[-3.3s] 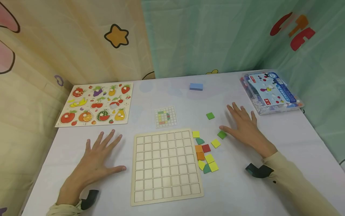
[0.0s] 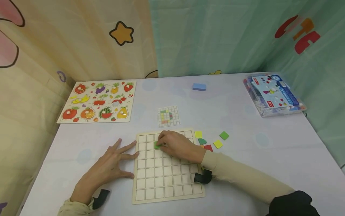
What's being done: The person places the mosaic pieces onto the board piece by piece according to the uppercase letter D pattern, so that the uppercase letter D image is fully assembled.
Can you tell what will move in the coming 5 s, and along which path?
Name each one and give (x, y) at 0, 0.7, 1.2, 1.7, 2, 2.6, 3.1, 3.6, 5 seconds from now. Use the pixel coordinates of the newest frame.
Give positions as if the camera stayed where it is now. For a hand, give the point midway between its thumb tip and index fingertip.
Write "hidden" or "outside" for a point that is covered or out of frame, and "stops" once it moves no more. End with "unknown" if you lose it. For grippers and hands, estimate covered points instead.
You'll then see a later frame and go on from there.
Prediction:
green square tile: (224, 136) (224, 136) (224, 136) (224, 135) (224, 135) (215, 132) (188, 136) (163, 144) (149, 146)
right hand: (156, 148) (179, 143) (212, 136) (225, 137) (225, 138) (215, 135) (188, 139) (162, 146) (151, 150)

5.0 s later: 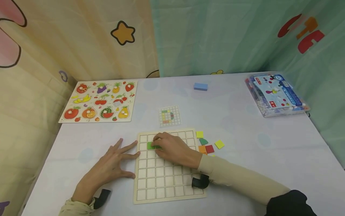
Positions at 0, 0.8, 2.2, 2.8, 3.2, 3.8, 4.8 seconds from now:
yellow square tile: (200, 134) (200, 134) (200, 132) (201, 132) (189, 135) (169, 144) (167, 144)
right hand: (152, 150) (179, 147) (201, 135) (201, 135) (189, 139) (169, 147) (173, 145)

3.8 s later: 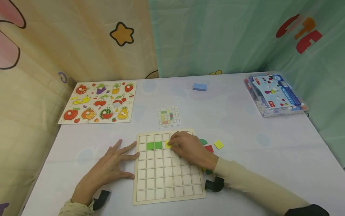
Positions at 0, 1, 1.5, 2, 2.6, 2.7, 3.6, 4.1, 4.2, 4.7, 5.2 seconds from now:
teal quarter-circle tile: (204, 142) (204, 142) (204, 142) (204, 141) (208, 140) (208, 140) (180, 151) (175, 153) stops
right hand: (168, 148) (173, 146) (190, 143) (202, 144) (207, 141) (206, 141) (178, 153) (172, 156) (172, 155) (177, 153) (194, 150)

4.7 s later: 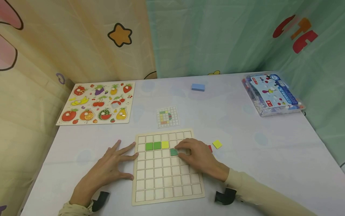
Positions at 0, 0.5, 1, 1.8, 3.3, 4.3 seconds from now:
red square tile: (210, 148) (210, 148) (208, 149) (209, 147) (175, 161) (175, 161)
right hand: (176, 153) (192, 150) (206, 150) (209, 150) (174, 163) (198, 166)

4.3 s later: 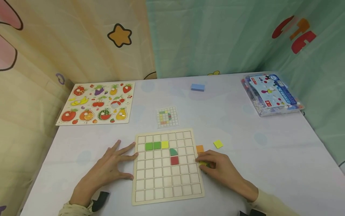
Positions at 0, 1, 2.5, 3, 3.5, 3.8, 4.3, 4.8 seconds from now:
teal quarter-circle tile: hidden (211, 170) (215, 174) (213, 176) (205, 174) (195, 172) (178, 172) (174, 172)
right hand: (198, 166) (210, 173) (212, 180) (211, 180) (205, 177) (193, 176) (177, 175) (173, 173)

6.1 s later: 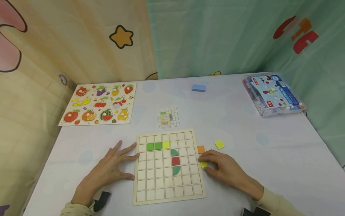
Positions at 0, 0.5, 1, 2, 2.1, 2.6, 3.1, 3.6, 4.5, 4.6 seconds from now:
yellow quarter-circle tile: (204, 165) (206, 169) (208, 170) (179, 181) (176, 180) (170, 183) stops
right hand: (201, 167) (208, 170) (207, 173) (177, 183) (175, 182) (169, 185) (166, 185) (173, 179) (206, 159) (206, 159)

